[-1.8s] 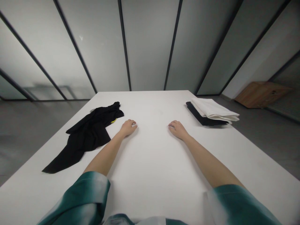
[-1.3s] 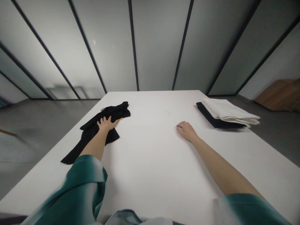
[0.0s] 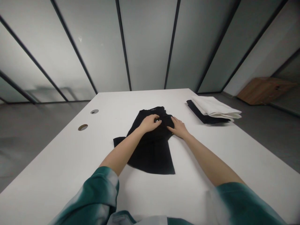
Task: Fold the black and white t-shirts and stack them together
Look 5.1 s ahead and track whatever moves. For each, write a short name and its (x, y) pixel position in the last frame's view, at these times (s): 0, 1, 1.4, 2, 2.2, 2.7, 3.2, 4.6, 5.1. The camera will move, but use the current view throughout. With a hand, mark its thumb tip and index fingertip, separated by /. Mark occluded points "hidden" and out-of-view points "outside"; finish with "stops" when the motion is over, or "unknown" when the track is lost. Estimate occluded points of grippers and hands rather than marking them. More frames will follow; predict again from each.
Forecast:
black printed t-shirt: (149, 141) (147, 141) (147, 142) (144, 125) (143, 127) (143, 126) (152, 131) (152, 144) (152, 142)
left hand: (161, 123)/(159, 119) (134, 117)/(132, 116) (130, 117)/(132, 115) (136, 98)/(134, 87) (138, 115)/(134, 109) (136, 123)/(131, 120) (132, 129)/(133, 129) (117, 120)/(117, 123) (134, 120)/(133, 115)
right hand: (167, 126)/(169, 119) (171, 112)/(170, 111) (167, 114)/(166, 114) (164, 97)/(167, 82) (157, 116)/(157, 108) (167, 126)/(165, 121) (182, 129)/(180, 128) (181, 118)/(184, 117) (183, 116)/(183, 111)

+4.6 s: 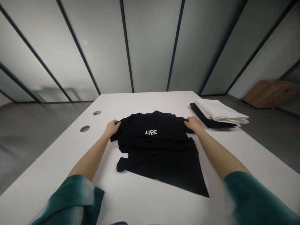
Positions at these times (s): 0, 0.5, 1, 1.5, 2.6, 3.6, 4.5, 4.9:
left hand: (120, 122)/(119, 125) (137, 122)/(135, 118) (147, 130)/(144, 123) (147, 130)/(144, 123) (117, 117)/(116, 119) (120, 123)/(121, 119) (112, 118)/(115, 119) (115, 119)/(115, 118)
right hand: (184, 121)/(187, 120) (186, 119)/(187, 115) (183, 112)/(185, 105) (170, 120)/(170, 115) (174, 124)/(174, 121) stops

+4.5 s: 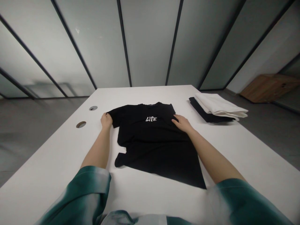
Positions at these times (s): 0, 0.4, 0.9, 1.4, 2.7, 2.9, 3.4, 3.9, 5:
black printed t-shirt: (155, 139) (155, 140) (156, 140) (156, 141) (157, 133) (157, 132) (157, 133) (156, 127) (155, 118)
left hand: (108, 114)/(111, 114) (112, 115)/(112, 113) (134, 104)/(136, 103) (135, 109)/(132, 107) (139, 129)/(131, 120) (135, 138)/(133, 122) (132, 131)/(130, 134) (132, 118)/(132, 117) (132, 132)/(133, 130)
right hand: (172, 120)/(172, 116) (172, 120)/(172, 116) (172, 120)/(172, 115) (172, 110)/(175, 107) (172, 127)/(174, 120) (172, 125)/(174, 118) (176, 127)/(176, 121) (173, 123)/(173, 118) (171, 140)/(172, 129)

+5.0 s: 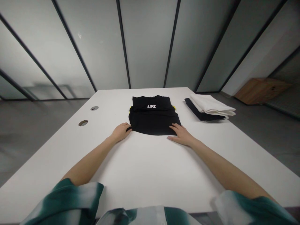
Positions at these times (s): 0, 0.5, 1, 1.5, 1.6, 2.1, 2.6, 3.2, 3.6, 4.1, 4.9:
black printed t-shirt: (153, 117) (153, 113) (153, 119) (153, 125) (153, 126) (153, 126) (154, 126) (154, 121) (154, 115) (153, 114) (155, 124)
left hand: (132, 130)/(132, 128) (138, 116)/(134, 115) (124, 139)/(127, 140) (142, 124)/(138, 117) (143, 124)/(138, 118) (142, 125)/(138, 118) (141, 137)/(138, 135) (143, 137)/(141, 133) (125, 121)/(129, 119) (134, 117)/(134, 116) (129, 112)/(126, 112)
right hand: (168, 137)/(169, 127) (159, 128)/(157, 124) (187, 134)/(179, 133) (170, 125)/(171, 119) (169, 127)/(171, 120) (170, 130)/(171, 123) (171, 138)/(172, 138) (167, 140)/(163, 137) (189, 120)/(184, 117) (175, 119)/(173, 117) (181, 111)/(181, 110)

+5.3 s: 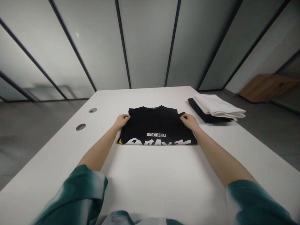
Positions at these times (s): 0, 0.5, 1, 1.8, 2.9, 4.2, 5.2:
black printed t-shirt: (156, 127) (154, 120) (153, 122) (154, 121) (153, 124) (155, 133) (152, 100)
left hand: (130, 117)/(130, 117) (128, 104)/(126, 104) unknown
right hand: (181, 118)/(180, 119) (176, 105)/(177, 103) (178, 121)/(181, 120) (184, 125)/(186, 126) (176, 137)/(172, 131) (177, 134)/(179, 136) (182, 90)/(184, 88)

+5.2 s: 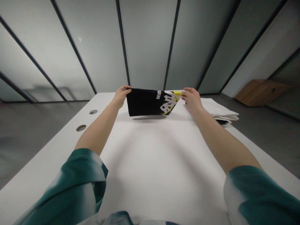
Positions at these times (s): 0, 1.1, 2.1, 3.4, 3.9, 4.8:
black printed t-shirt: (152, 102) (152, 122) (154, 126) stops
left hand: (131, 91)/(131, 89) (138, 135)/(136, 135) (150, 131)/(148, 128) (140, 130)/(140, 132) (142, 114)/(141, 113) (146, 128)/(145, 123)
right hand: (180, 93)/(182, 91) (164, 116)/(163, 111) (162, 134)/(163, 134) (171, 130)/(166, 128) (162, 114)/(162, 112) (162, 124)/(160, 121)

